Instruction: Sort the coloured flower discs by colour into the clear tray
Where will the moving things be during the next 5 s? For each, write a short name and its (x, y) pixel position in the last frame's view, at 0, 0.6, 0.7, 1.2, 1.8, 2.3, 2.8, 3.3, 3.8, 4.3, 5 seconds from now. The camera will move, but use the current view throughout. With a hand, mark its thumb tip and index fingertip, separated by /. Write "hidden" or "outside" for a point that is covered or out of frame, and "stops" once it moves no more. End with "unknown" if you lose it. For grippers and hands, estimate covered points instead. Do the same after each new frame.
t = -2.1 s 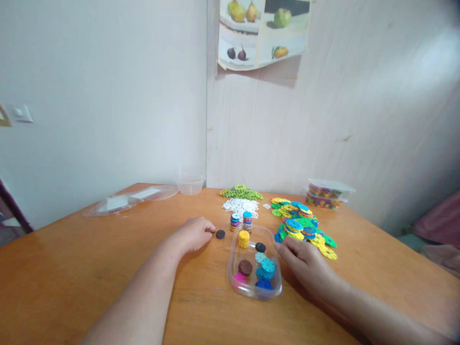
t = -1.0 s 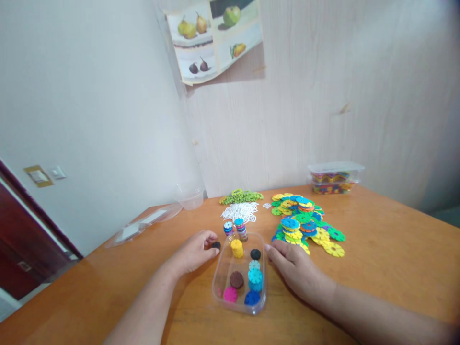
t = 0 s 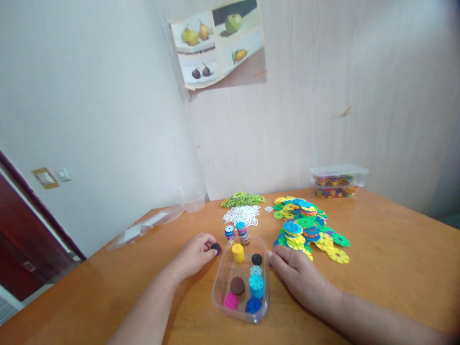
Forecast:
black flower disc: (216, 247) (230, 233) (240, 240) (257, 256) stops
brown flower disc: hidden hidden hidden hidden hidden hidden (217, 250) (211, 246) (213, 238) (236, 266) (242, 280)
left hand: (217, 251)/(217, 249) (230, 239)/(234, 230) (239, 246)/(245, 240) (255, 258)/(257, 260) (248, 259)/(247, 266) (250, 258)/(250, 266) (216, 237)/(219, 239) (220, 255)/(219, 249) (216, 245)/(216, 239) (237, 275)/(241, 270) (245, 296)/(244, 284)

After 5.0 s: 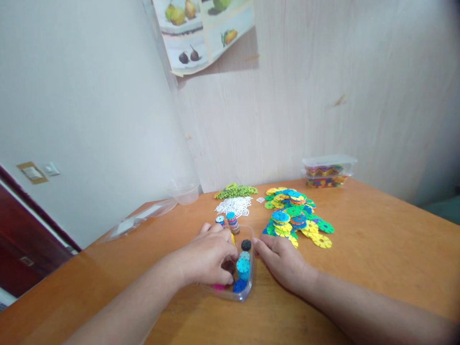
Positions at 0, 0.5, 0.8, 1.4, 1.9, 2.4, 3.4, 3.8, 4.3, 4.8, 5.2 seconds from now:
brown flower disc: (207, 241) (207, 241) (207, 241) (207, 241) (207, 241) (205, 238) (217, 248) (221, 260) stops
left hand: (231, 281)/(231, 270) (229, 273)/(230, 268) (230, 273)/(229, 266) (227, 270)/(230, 264) (202, 222)/(203, 221) (210, 245)/(211, 239) (220, 256)/(226, 245) (221, 272)/(228, 258) (214, 244)/(225, 243) (225, 259)/(235, 268) (217, 243)/(223, 246)

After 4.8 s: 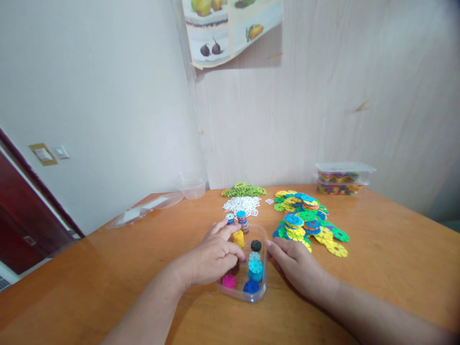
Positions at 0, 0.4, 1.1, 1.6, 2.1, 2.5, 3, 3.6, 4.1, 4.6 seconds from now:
dark blue flower disc: hidden (216, 237) (215, 235) (229, 237) (249, 281) (250, 285) stops
brown flower disc: hidden hidden hidden hidden hidden hidden hidden (212, 234) (224, 229) (232, 258)
left hand: (237, 257)/(246, 267) (229, 240)/(234, 244) (217, 240)/(217, 238) (227, 234)/(231, 234) (241, 274)/(249, 278) (242, 277)/(253, 287) (225, 231)/(228, 235) (216, 241)/(218, 237) (224, 234)/(227, 230) (228, 264)/(236, 253)

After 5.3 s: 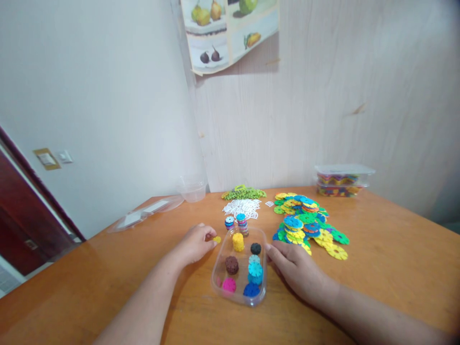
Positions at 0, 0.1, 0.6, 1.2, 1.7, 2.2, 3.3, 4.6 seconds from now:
yellow flower disc: (216, 240) (217, 239) (216, 230) (233, 226) (240, 236) (242, 239) (242, 240) (237, 237)
left hand: (215, 243)/(216, 240) (215, 242)/(214, 240) (216, 229)/(213, 229) (232, 227)/(234, 229) (236, 235)/(237, 237) (236, 253)/(244, 256) (243, 242)/(241, 242) (227, 232)/(218, 246)

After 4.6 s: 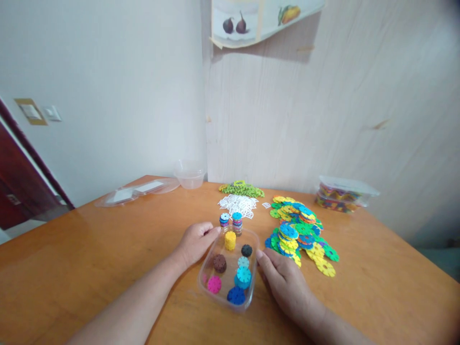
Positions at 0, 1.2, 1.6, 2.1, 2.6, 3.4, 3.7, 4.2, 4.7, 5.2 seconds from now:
pale blue flower disc: (224, 217) (224, 217) (224, 215) (225, 211) (239, 242) (240, 262) stops
left hand: (221, 229)/(210, 242) (215, 220)/(211, 233) stops
right hand: (258, 254)/(266, 275) (231, 220)/(229, 210) (225, 222)/(226, 214) (227, 216)/(227, 210) (246, 248)/(235, 241) (250, 266)/(238, 260) (249, 256)/(238, 262) (247, 246)/(241, 248) (241, 219)/(240, 212) (237, 221)/(238, 217)

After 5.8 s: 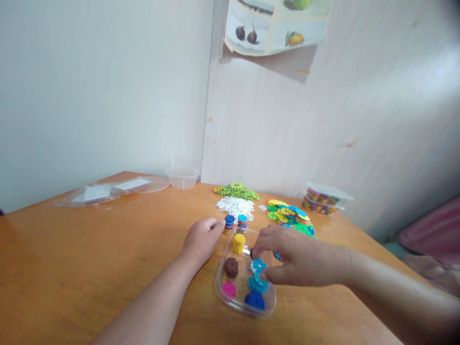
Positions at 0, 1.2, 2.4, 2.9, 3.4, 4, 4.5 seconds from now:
turquoise flower disc: (259, 265) (260, 277) hidden hidden hidden hidden hidden
turquoise flower disc: (242, 218) (242, 218) (261, 276) stops
right hand: (267, 276)/(255, 263) (243, 223)/(242, 215) (272, 281)/(262, 267) (266, 284)/(255, 273) (267, 243)/(260, 244) (245, 222)/(246, 217) (247, 220)/(245, 214)

